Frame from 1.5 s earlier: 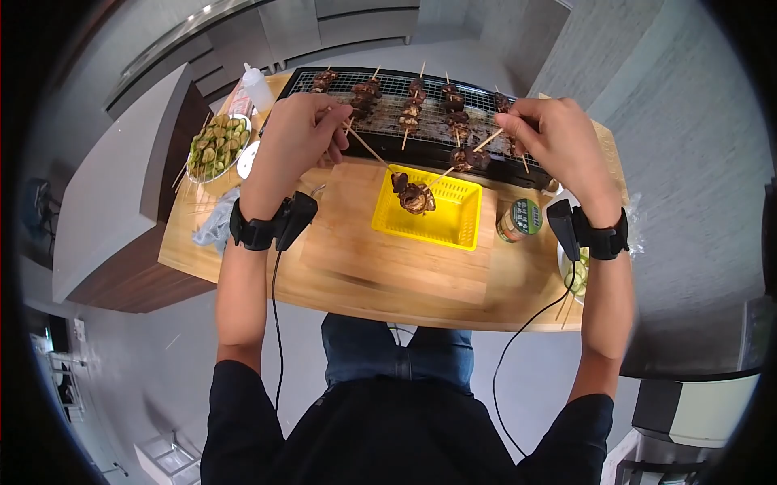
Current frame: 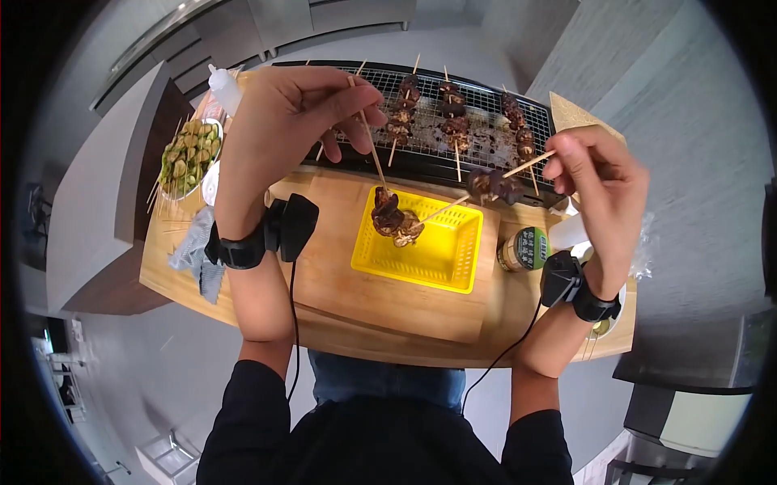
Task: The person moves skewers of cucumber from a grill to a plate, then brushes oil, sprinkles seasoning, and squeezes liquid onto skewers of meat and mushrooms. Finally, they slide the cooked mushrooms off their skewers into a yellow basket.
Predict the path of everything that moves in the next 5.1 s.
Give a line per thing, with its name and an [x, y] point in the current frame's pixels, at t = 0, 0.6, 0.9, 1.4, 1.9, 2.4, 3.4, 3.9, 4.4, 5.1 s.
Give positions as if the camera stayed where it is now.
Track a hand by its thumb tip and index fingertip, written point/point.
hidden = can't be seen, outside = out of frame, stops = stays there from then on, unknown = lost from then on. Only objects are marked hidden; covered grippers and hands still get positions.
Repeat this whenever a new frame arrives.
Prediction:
skewer with several mushrooms: [385, 204] [384, 211] [379, 206] [391, 204] [403, 213] [406, 200] [403, 200] [402, 203] [397, 208] [396, 213]
skewer with a small mushroom cluster: [492, 186] [493, 194] [492, 208] [527, 185] [634, 134] [617, 152] [610, 168] stops
left hand: [368, 93]/[376, 100] [368, 98]/[381, 101] [360, 92]/[376, 93] [364, 88]/[377, 94] [379, 97]/[390, 105] [361, 110]/[364, 121] [341, 103]/[343, 119] [340, 91]/[341, 117] stops
right hand: [560, 137]/[551, 143] [550, 148]/[544, 153] [531, 155]/[534, 164] [603, 139]/[594, 145] [674, 153]/[666, 150] [641, 172]/[635, 170] [626, 200]/[624, 197] [645, 205]/[643, 207] [671, 299]/[661, 307] [592, 350]/[581, 351]

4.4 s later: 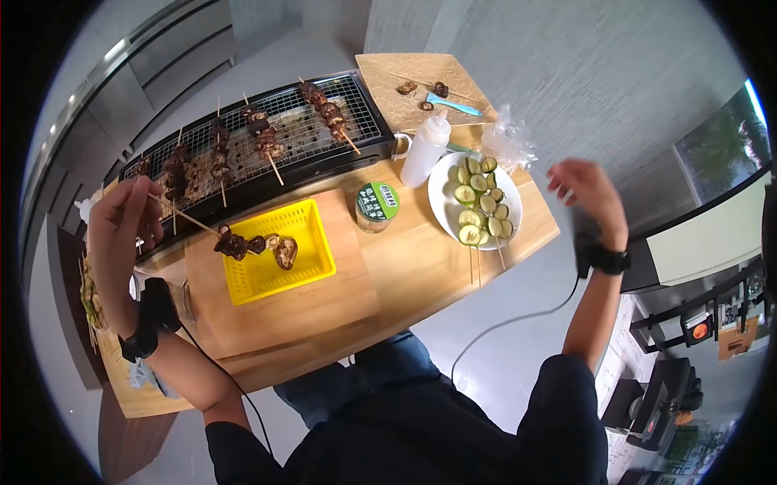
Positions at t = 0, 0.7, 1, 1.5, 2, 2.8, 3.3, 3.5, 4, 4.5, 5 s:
skewer with several mushrooms: [227, 240] [225, 244] [224, 244] [224, 238] [230, 233] [236, 241] [235, 243] [232, 244] [233, 243] [218, 246] [192, 270]
pair of cucumber skewers: [494, 202] [494, 204] [509, 179] [416, 86] [395, 94] [408, 100] stops
pair of cucumber skewers: [469, 205] [469, 205] [469, 205] [469, 205] [469, 205] [469, 205] [469, 205] [472, 210] [497, 120] [425, 89] [426, 91]
left hand: [141, 183]/[154, 197] [142, 185]/[154, 198] [143, 183]/[156, 199] [144, 182]/[157, 201] [146, 185]/[159, 197] [147, 193]/[155, 197] [148, 194]/[156, 197] [147, 197]/[155, 201] [148, 198]/[156, 203] [144, 203]/[150, 201] [148, 210]/[154, 208]
right hand: [554, 166]/[551, 179] [507, 255]/[499, 262] [535, 239]/[527, 247] [460, 119]/[453, 123] [445, 117]/[444, 127] [474, 130]/[479, 146] [486, 257]/[466, 270] [481, 267]/[469, 269] [516, 179]/[509, 184] [453, 109]/[452, 117] [487, 97]/[487, 98]

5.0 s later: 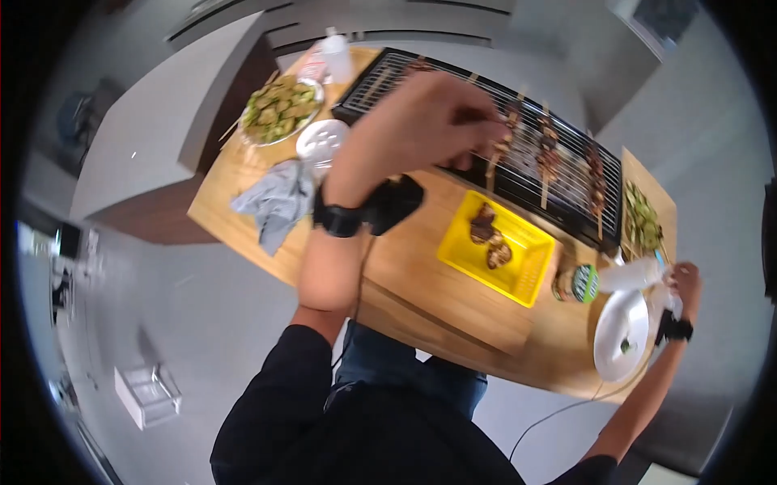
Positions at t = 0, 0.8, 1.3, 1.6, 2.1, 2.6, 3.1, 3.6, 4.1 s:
skewer with several mushrooms: [483, 218] [433, 206] [437, 191] [440, 208] [466, 213] [479, 219] [494, 230] [466, 213] [489, 223]
bare bamboo skewer: hidden [211, 172] hidden hidden hidden [588, 155] [606, 206] [618, 223] [608, 222]
left hand: [494, 135]/[493, 137] [464, 129]/[458, 140] [435, 139]/[431, 157] [329, 244]/[338, 233] [442, 138]/[444, 147] [443, 141]/[442, 141] [446, 174]/[443, 165] [400, 172]/[400, 167] [424, 193]/[430, 186]
right hand: [678, 267]/[677, 266] [420, 14]/[439, 17] [213, 181]/[217, 182] [237, 177]/[240, 176] [189, 146]/[194, 140] [657, 150]/[653, 138] [627, 188]/[625, 183] [638, 206]/[644, 203] [624, 203]/[625, 201]

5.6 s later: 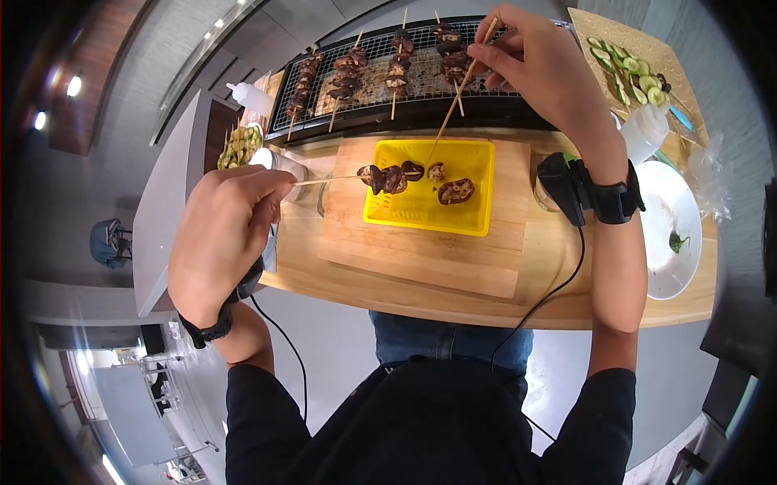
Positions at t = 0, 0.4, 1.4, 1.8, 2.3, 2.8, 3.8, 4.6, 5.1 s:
skewer with several mushrooms: [369, 178] [368, 179] [376, 121] [375, 115] [359, 129] [358, 133] [354, 129] [345, 130] [336, 123]
bare bamboo skewer: [460, 91] [459, 91] [530, 46] [541, 41] [534, 48] [531, 53] [521, 50] [515, 51] [517, 44]
dark mushroom cap: [413, 171] [411, 171] [446, 108] [451, 88] [446, 101] [447, 110] [435, 103] [427, 106] [415, 88]
left hand: [276, 193]/[284, 184] [282, 192]/[287, 185] [295, 144]/[308, 146] [303, 141]/[316, 144] [301, 147]/[314, 150] [299, 149]/[312, 151] [296, 149]/[308, 153] [290, 149]/[303, 157] [286, 148]/[299, 154]
right hand: [480, 46]/[494, 44] [479, 45]/[493, 43] outside [634, 6]/[629, 7] [617, 5]/[612, 5] [610, 5]/[605, 8] [593, 8]/[589, 8] [584, 11]/[580, 8] unknown

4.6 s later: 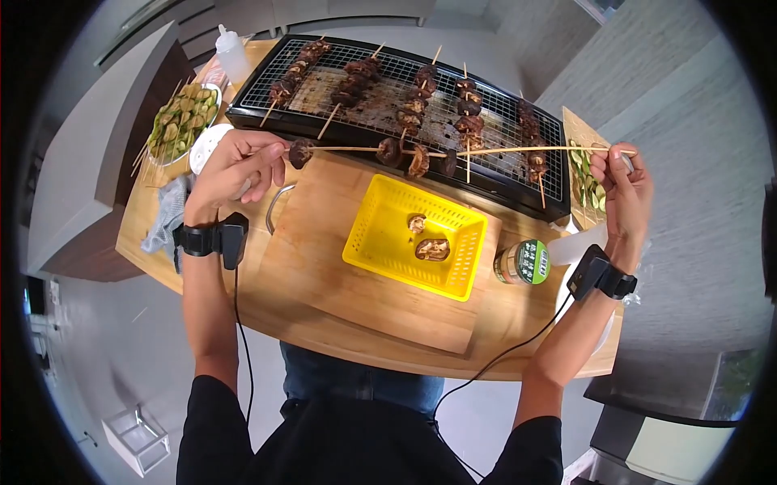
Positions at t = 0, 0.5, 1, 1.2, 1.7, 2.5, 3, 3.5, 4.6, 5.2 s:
skewer with several mushrooms: [352, 149] [346, 137] [343, 138] [359, 144] [382, 167] [333, 190] [323, 189] [322, 188] [324, 190] [323, 173]
bare bamboo skewer: [540, 148] [542, 141] [543, 135] [549, 122] [460, 197] [553, 186] [520, 193] [513, 193] [512, 198] [473, 186]
small light-brown mushroom piece: [416, 223] [416, 223] [416, 223] [416, 223] [416, 223] [416, 223] [416, 223] [417, 223] [419, 226] [362, 253]
dark mushroom cap: [449, 162] [446, 141] [456, 143] [475, 159] [449, 183] [417, 212] [404, 207] [403, 204] [406, 206] [410, 183]
left hand: [279, 144]/[287, 158] [276, 141]/[284, 153] [274, 139]/[274, 162] [294, 142]/[294, 166] [324, 160]/[316, 179] [251, 170]/[250, 189] [245, 172]/[245, 191] [245, 174]/[246, 193] [248, 175]/[249, 193] [248, 165]/[250, 185]

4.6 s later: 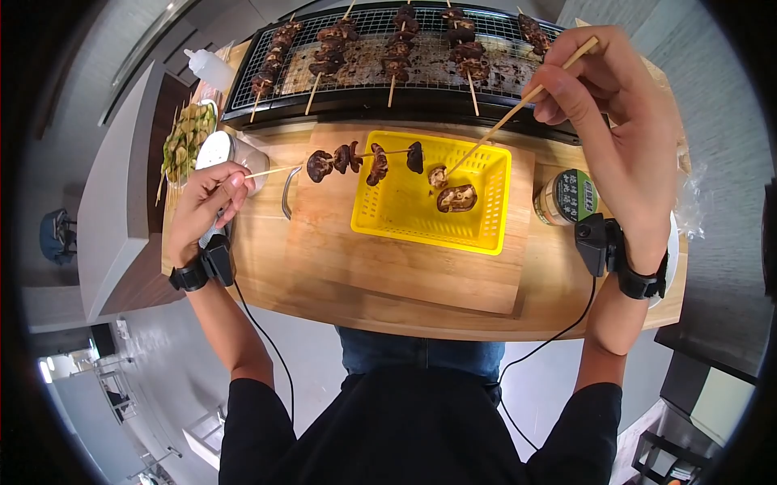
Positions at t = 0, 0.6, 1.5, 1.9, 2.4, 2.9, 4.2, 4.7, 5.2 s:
skewer with several mushrooms: [322, 164] [315, 148] [324, 150] [327, 150] [349, 121] [361, 107] [320, 134] stops
bare bamboo skewer: [507, 118] [481, 119] [453, 137] [452, 140] [455, 144] [448, 167] [551, 110] stops
small light-brown mushroom piece: [437, 177] [392, 217] [387, 215] [390, 214] [387, 219] [380, 228] [489, 113] stops
dark mushroom cap: [415, 158] [412, 132] [419, 137] [423, 137] [454, 110] [463, 90] [429, 114] stops
left hand: [240, 173]/[249, 189] [235, 164]/[246, 182] [242, 164]/[253, 179] [247, 166]/[257, 178] [260, 139]/[271, 156] [274, 128]/[285, 145] [236, 150]/[243, 168] stops
right hand: [552, 73]/[547, 61] [537, 62]/[532, 65] [502, 78]/[498, 71] [501, 88]/[499, 80] [504, 89]/[505, 87] [508, 117]/[508, 117] [616, 115]/[611, 113] stops

